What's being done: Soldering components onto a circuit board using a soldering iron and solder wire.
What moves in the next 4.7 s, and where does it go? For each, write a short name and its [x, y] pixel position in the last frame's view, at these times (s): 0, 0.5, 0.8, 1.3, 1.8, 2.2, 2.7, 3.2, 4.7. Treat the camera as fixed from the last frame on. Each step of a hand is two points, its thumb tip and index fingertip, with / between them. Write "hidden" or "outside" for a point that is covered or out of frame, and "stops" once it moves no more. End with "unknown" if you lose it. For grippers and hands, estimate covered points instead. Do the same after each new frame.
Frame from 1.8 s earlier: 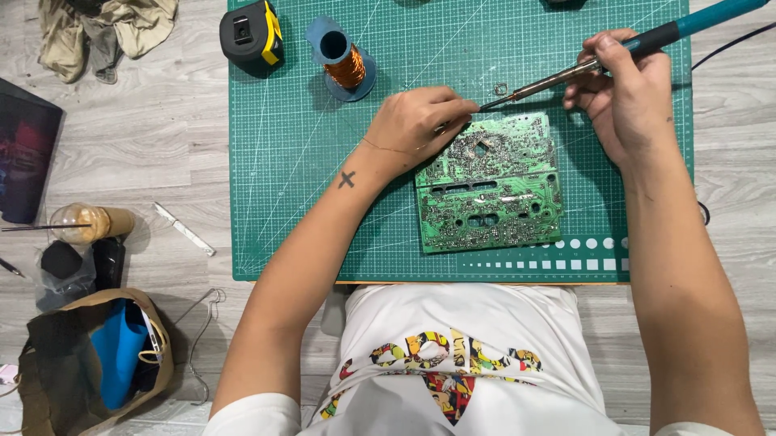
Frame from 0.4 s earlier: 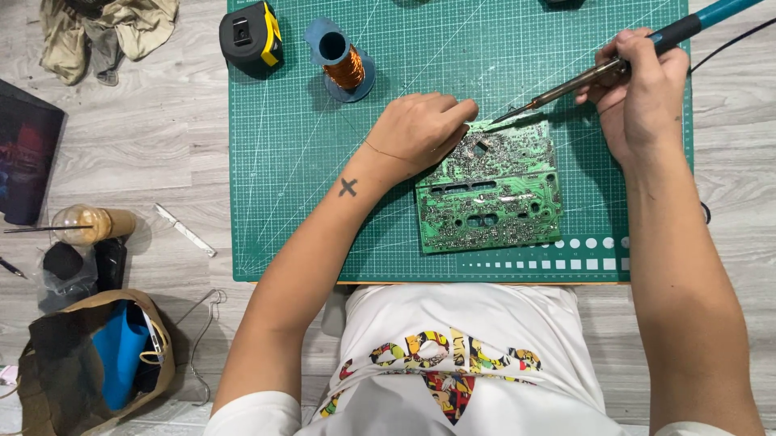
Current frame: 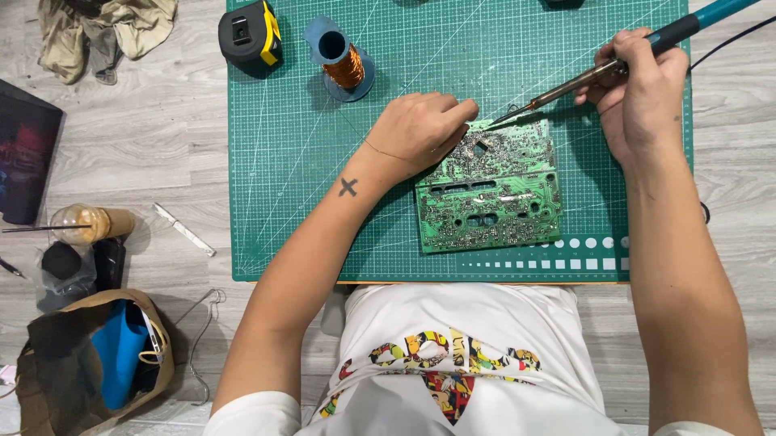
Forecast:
teal-handled soldering iron: [643, 48] [642, 48] [642, 47] [641, 47] [638, 48] [636, 50] [634, 52] [634, 52] [692, 163]
left hand: [462, 117]/[463, 114] [463, 120]/[463, 113] [462, 118]/[461, 113] [462, 119]/[464, 112] [464, 119]/[470, 111] [463, 121]/[470, 111] [463, 125]/[464, 123] [462, 124]/[461, 121] [394, 173]/[394, 168]
right hand: [625, 38]/[623, 43] [624, 35]/[624, 43] [626, 35]/[625, 42] [625, 34]/[624, 42] [619, 37]/[618, 48] [619, 39]/[618, 49] [620, 38]/[618, 47] [617, 40]/[616, 51] [725, 149]/[700, 143]

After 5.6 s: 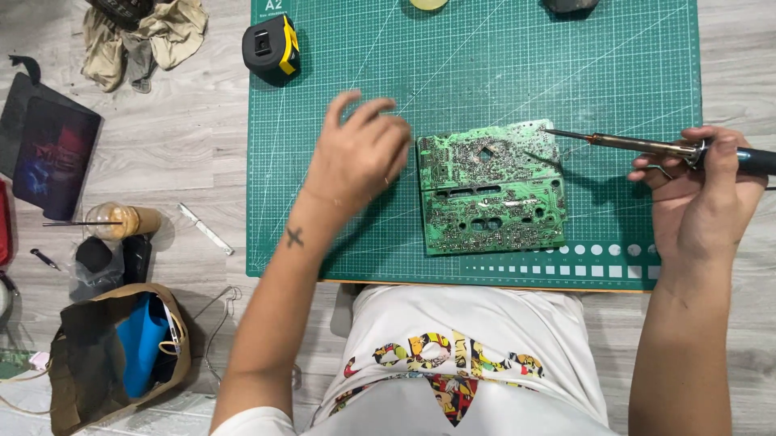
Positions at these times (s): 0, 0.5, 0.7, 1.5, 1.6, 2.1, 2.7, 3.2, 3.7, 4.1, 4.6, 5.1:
teal-handled soldering iron: [694, 154] [686, 153] [690, 153] [644, 182] [654, 167] [623, 119] stops
left hand: [411, 134]/[410, 132] [369, 26]/[365, 22] [418, 105]/[416, 104] [455, 188]/[448, 190] [452, 188]/[448, 191] [451, 189]/[444, 194] [459, 193]/[454, 186] [460, 197]/[454, 192] [459, 196]/[456, 191] [461, 199]/[457, 192] [457, 197]/[452, 193] [455, 199]/[449, 196]
right hand: [724, 136]/[695, 132] [715, 135]/[689, 134] [723, 134]/[689, 129] [618, 181]/[635, 165] [637, 166]/[642, 146] [650, 131]/[611, 106] [485, 222]/[485, 188] [475, 230]/[478, 188] [479, 226]/[480, 189] [477, 229]/[478, 192] [479, 225]/[477, 189] [481, 226]/[474, 186]

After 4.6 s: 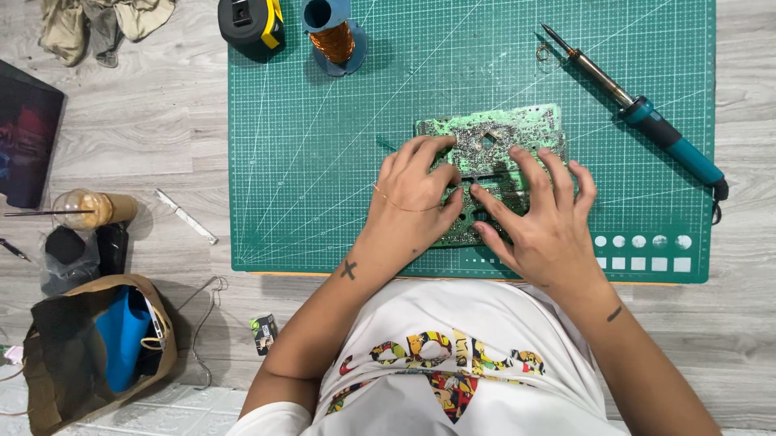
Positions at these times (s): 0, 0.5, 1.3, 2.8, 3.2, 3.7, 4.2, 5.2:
short thin piece of wire: hidden hidden hidden hidden [470, 147] [461, 115] [467, 108] [465, 108]
left hand: [455, 191]/[450, 186] [453, 192]/[447, 190] [453, 190]/[449, 188] [456, 192]/[454, 191] [460, 148]/[455, 161] [455, 123]/[457, 132] [462, 116]/[459, 125] [448, 112]/[450, 122]
right hand: [477, 219]/[476, 182] [479, 221]/[473, 179] [476, 219]/[469, 182] [496, 197]/[486, 173] [485, 165]/[484, 124] [468, 123]/[462, 106] [473, 110]/[468, 99] [482, 107]/[475, 103]

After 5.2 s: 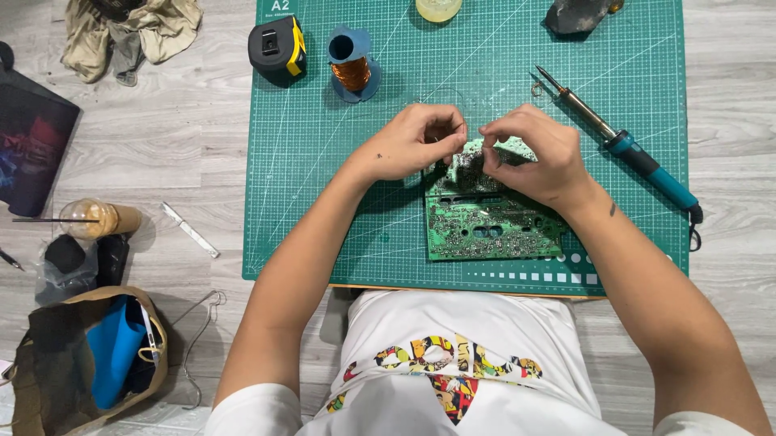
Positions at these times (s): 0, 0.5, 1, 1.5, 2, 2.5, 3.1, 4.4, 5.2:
teal-handled soldering iron: [617, 142] [617, 142] [617, 142] [617, 142] [617, 142] [617, 142] [617, 142] [608, 127] [618, 105]
short thin piece of wire: [473, 136] [473, 137] [474, 139] [474, 138] [475, 127] [479, 128] [479, 128] [463, 109] [453, 99]
left hand: [458, 139]/[459, 148] [457, 135]/[458, 146] [465, 141]/[458, 144] [465, 137]/[460, 144] [462, 122]/[465, 126] [471, 129]/[471, 129] [466, 127]/[468, 129] [454, 111]/[457, 110] [449, 104]/[449, 104]
right hand: [487, 136]/[483, 130] [492, 135]/[486, 134] [489, 133]/[488, 136] [489, 136]/[489, 142] [489, 135]/[493, 128] [487, 134]/[488, 121] [494, 129]/[491, 126] [572, 132]/[615, 111] [602, 114]/[630, 101]

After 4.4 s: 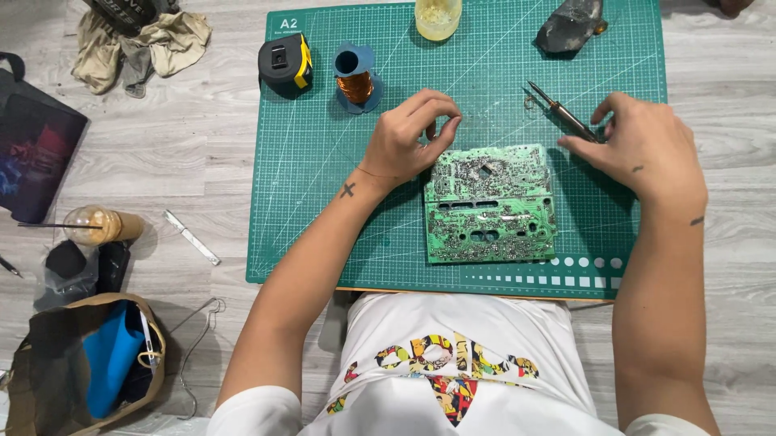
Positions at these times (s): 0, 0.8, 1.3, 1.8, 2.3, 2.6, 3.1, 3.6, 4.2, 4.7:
teal-handled soldering iron: [597, 139] [605, 118] [587, 108] [568, 117] [559, 120] [554, 124] [547, 126] [543, 130] [534, 140] [542, 131]
short thin piece of wire: [462, 117] [453, 108] [449, 98] [455, 98] [455, 99] [452, 97] [449, 94] [445, 96] [442, 95] [451, 94]
left hand: [454, 120]/[456, 118] [449, 112]/[449, 112] [443, 104]/[444, 101] [447, 105]/[449, 100] stops
right hand: [563, 144]/[603, 125] [591, 127]/[616, 115] [563, 108]/[572, 91] [546, 116]/[552, 97] [536, 122]/[539, 103] [532, 124]/[534, 108] [525, 125]/[529, 105] [523, 124]/[524, 110] [514, 139]/[514, 124] [525, 126]/[522, 109]

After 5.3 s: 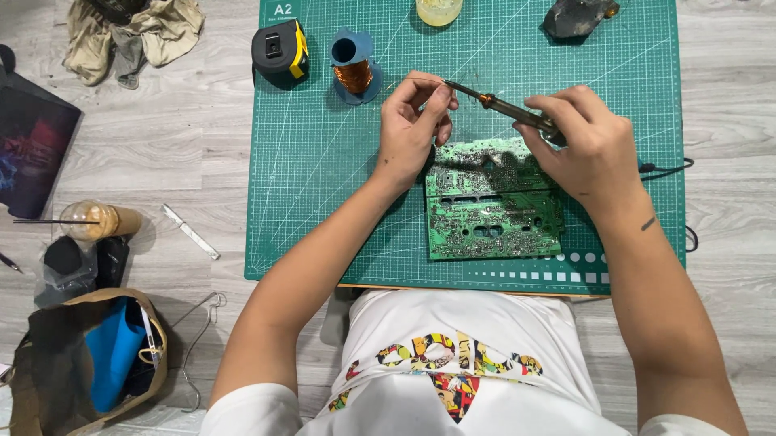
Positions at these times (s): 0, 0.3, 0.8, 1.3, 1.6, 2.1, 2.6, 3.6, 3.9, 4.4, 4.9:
teal-handled soldering iron: [548, 126] [548, 128] [551, 125] [557, 123] [574, 112] [575, 119] [580, 112] stops
short thin piece of wire: [447, 84] [445, 85] [448, 83] [433, 72] [442, 87] [475, 123] [486, 130] [489, 136] [488, 136] [491, 133] [490, 129]
left hand: [446, 92]/[448, 91] [446, 93]/[447, 88] [448, 90]/[448, 87] [431, 76]/[432, 77] [440, 91]/[439, 94] [467, 125]/[471, 121] [473, 125]/[480, 123] [477, 129]/[483, 128] [477, 129]/[483, 128] [480, 129]/[489, 128] [478, 123]/[487, 122]
right hand: [527, 120]/[532, 98] [529, 120]/[540, 112] [534, 119]/[544, 107] [537, 115]/[546, 103] [551, 108]/[560, 99] [528, 113]/[531, 93] [503, 135]/[503, 138] [499, 137]/[503, 143] [502, 136]/[504, 141] [502, 135]/[509, 135] [517, 129]/[511, 119]

